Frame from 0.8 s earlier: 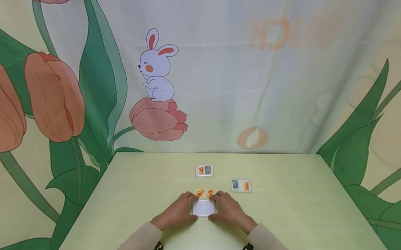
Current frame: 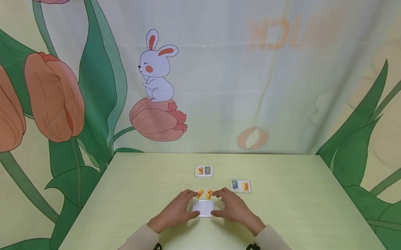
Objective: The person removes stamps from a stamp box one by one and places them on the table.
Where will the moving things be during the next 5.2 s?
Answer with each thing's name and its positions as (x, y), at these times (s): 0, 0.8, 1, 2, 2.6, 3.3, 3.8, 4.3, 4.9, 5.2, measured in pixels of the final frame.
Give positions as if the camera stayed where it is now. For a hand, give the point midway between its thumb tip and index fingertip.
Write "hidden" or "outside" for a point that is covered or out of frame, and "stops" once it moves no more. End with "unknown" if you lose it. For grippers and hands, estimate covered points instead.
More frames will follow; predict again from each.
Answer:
left hand: (195, 194) (201, 187) (205, 184) (222, 174) (225, 174) (225, 176) (225, 179) stops
right hand: (206, 195) (216, 189) (219, 188) (236, 178) (240, 176) (239, 178) (238, 179) stops

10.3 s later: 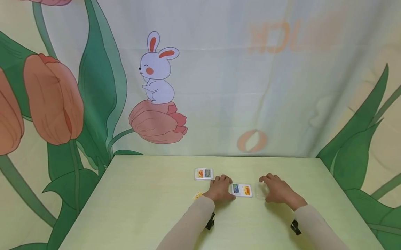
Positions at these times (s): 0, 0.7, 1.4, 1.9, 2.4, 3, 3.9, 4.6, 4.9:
right hand: (253, 183) (259, 186) (255, 184) (249, 179) (243, 178) (240, 180) stops

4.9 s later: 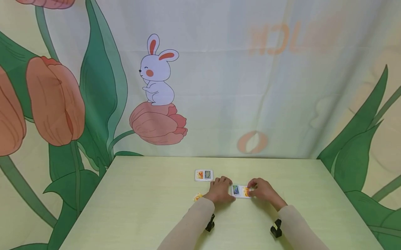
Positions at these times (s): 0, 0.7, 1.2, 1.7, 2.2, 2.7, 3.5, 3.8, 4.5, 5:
orange and yellow stamp: (247, 192) (247, 192) (248, 192) (250, 184) (254, 178) (257, 181) stops
right hand: (239, 184) (240, 182) (240, 181) (243, 174) (247, 169) (249, 170) (246, 168) (241, 170) (232, 176) (229, 180)

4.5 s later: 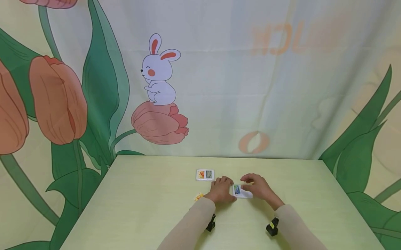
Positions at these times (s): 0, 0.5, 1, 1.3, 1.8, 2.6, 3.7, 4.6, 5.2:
blue-green landscape stamp: (237, 190) (237, 190) (237, 189) (237, 190) (237, 189) (239, 188) (252, 174) (250, 179) (250, 179)
right hand: (233, 176) (230, 180) (230, 182) (230, 182) (231, 181) (232, 177) (245, 165) (247, 166) (249, 166)

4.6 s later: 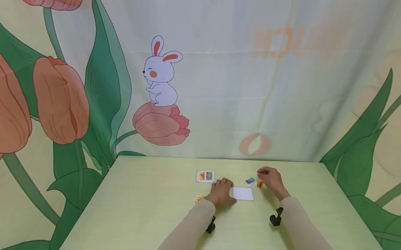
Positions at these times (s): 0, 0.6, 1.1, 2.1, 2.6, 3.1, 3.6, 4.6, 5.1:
left hand: (226, 186) (226, 186) (227, 184) (242, 182) (251, 184) (257, 189) (259, 190) (259, 189) (257, 187)
right hand: (247, 167) (249, 167) (253, 171) (266, 179) (267, 186) (268, 190) (268, 191) (268, 193) (264, 188)

